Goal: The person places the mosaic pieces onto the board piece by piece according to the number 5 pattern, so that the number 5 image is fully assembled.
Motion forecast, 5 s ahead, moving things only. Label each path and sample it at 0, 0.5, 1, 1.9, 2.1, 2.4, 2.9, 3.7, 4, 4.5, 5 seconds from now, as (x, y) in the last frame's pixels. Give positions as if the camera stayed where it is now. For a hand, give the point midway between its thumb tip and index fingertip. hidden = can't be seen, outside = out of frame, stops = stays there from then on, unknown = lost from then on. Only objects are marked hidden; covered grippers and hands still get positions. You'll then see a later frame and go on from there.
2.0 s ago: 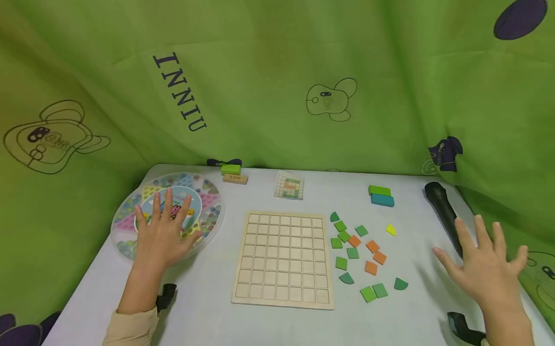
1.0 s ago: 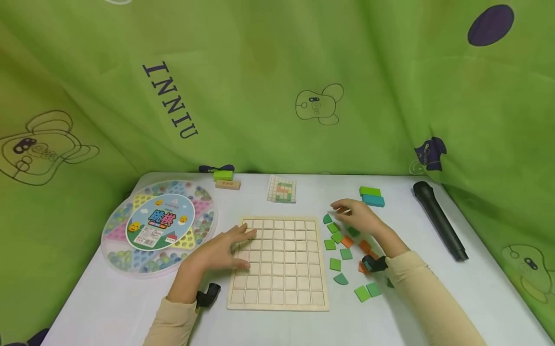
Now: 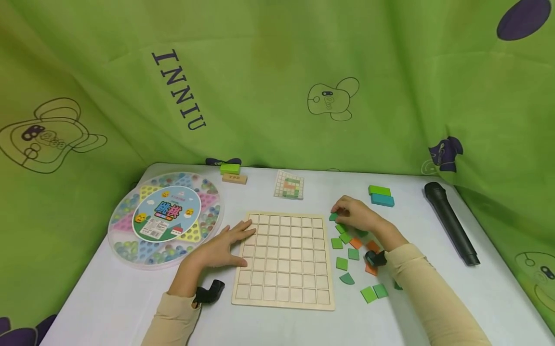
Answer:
dark green quarter-circle tile: (334, 217) (295, 220) (274, 230) stops
orange square tile: (356, 243) (356, 243) (356, 243) (356, 243) (356, 243) (358, 241) (280, 236) (274, 240) stops
orange square tile: (381, 257) (381, 257) (381, 257) (381, 257) (381, 257) (381, 257) (381, 257) (381, 257) (381, 257) (379, 254) (297, 247)
right hand: (334, 218) (298, 218) (272, 232) (355, 239) (357, 244) (356, 242) (280, 239) (315, 233) (373, 243) (382, 257) (301, 249)

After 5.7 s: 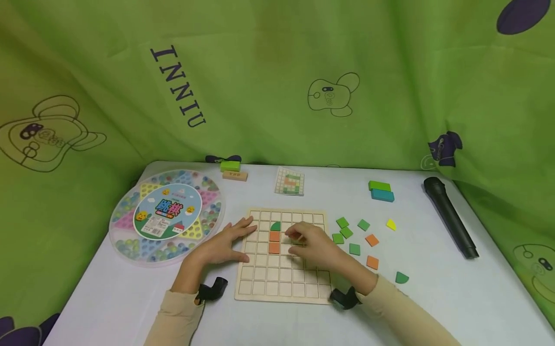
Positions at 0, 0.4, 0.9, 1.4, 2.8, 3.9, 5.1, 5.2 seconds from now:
orange square tile: (372, 240) (372, 240) (364, 239) (293, 248) (286, 248) stops
orange square tile: (372, 262) (372, 262) (372, 262) (372, 262) (373, 261) (298, 249) stops
right hand: (289, 245) (363, 237) (365, 243) (295, 249) (372, 259) (297, 251) (344, 222) (344, 221)

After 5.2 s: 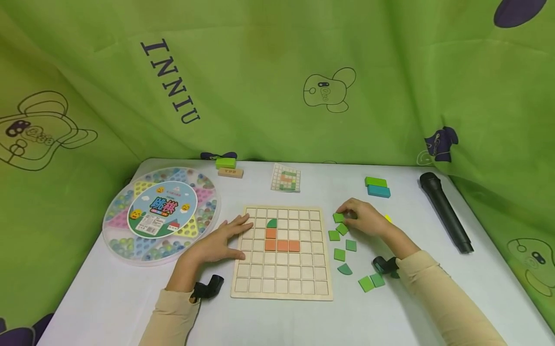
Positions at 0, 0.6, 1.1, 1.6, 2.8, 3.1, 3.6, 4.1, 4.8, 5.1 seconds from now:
green square tile: (339, 218) (291, 223) (282, 223) stops
green square tile: (359, 220) (359, 220) (359, 220) (359, 220) (294, 225) stops
green square tile: (342, 229) (342, 229) (342, 229) (342, 229) hidden hidden hidden (341, 229) (306, 224) (304, 223)
right hand: (340, 218) (292, 224) (283, 225) (348, 216) (296, 225) (293, 224) (310, 217) (342, 230) (306, 226) (306, 224)

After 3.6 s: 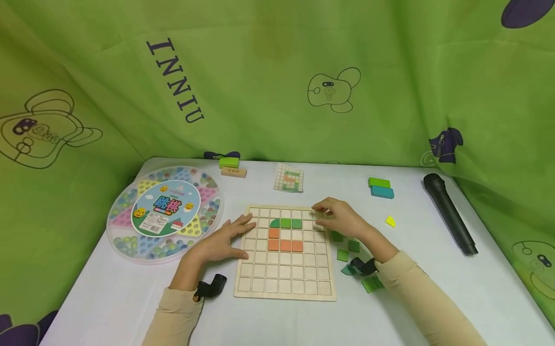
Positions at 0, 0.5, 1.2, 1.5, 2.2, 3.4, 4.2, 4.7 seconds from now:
green square tile: hidden (345, 230) (310, 224) stops
yellow quarter-circle tile: (390, 221) (390, 221) (390, 221) (390, 221) (390, 220) (309, 246) stops
right hand: (314, 217) (346, 231) (309, 226) (309, 224) (390, 220) (310, 241) (304, 250) (316, 237)

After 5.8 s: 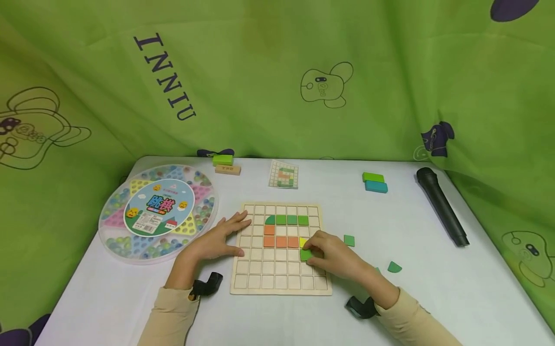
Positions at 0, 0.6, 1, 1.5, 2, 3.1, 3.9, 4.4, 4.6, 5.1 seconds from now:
green square tile: (349, 240) (349, 240) (349, 239) (308, 267) stops
dark green quarter-circle tile: (395, 267) (395, 267) (395, 267) (395, 267) (395, 267) (356, 268) (307, 282) stops
right hand: (305, 258) (336, 239) (349, 244) (309, 269) (313, 269) (356, 272) (305, 285) (307, 283) (321, 267) (338, 249)

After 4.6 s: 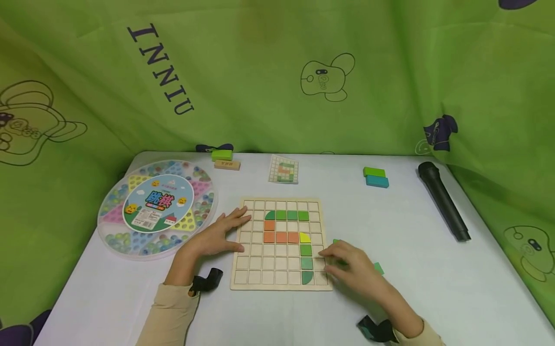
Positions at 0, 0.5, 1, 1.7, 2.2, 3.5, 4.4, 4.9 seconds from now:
green square tile: (337, 242) (338, 244) (337, 242) (295, 277) stops
green square tile: (378, 268) (378, 268) (378, 268) (378, 268) hidden (283, 277) stops
dark green quarter-circle tile: (344, 260) (344, 260) (344, 260) (344, 260) (344, 260) (344, 260) (344, 259) (326, 258)
right hand: (322, 264) (338, 245) (337, 247) (294, 281) (340, 267) (282, 281) (343, 261) (323, 263)

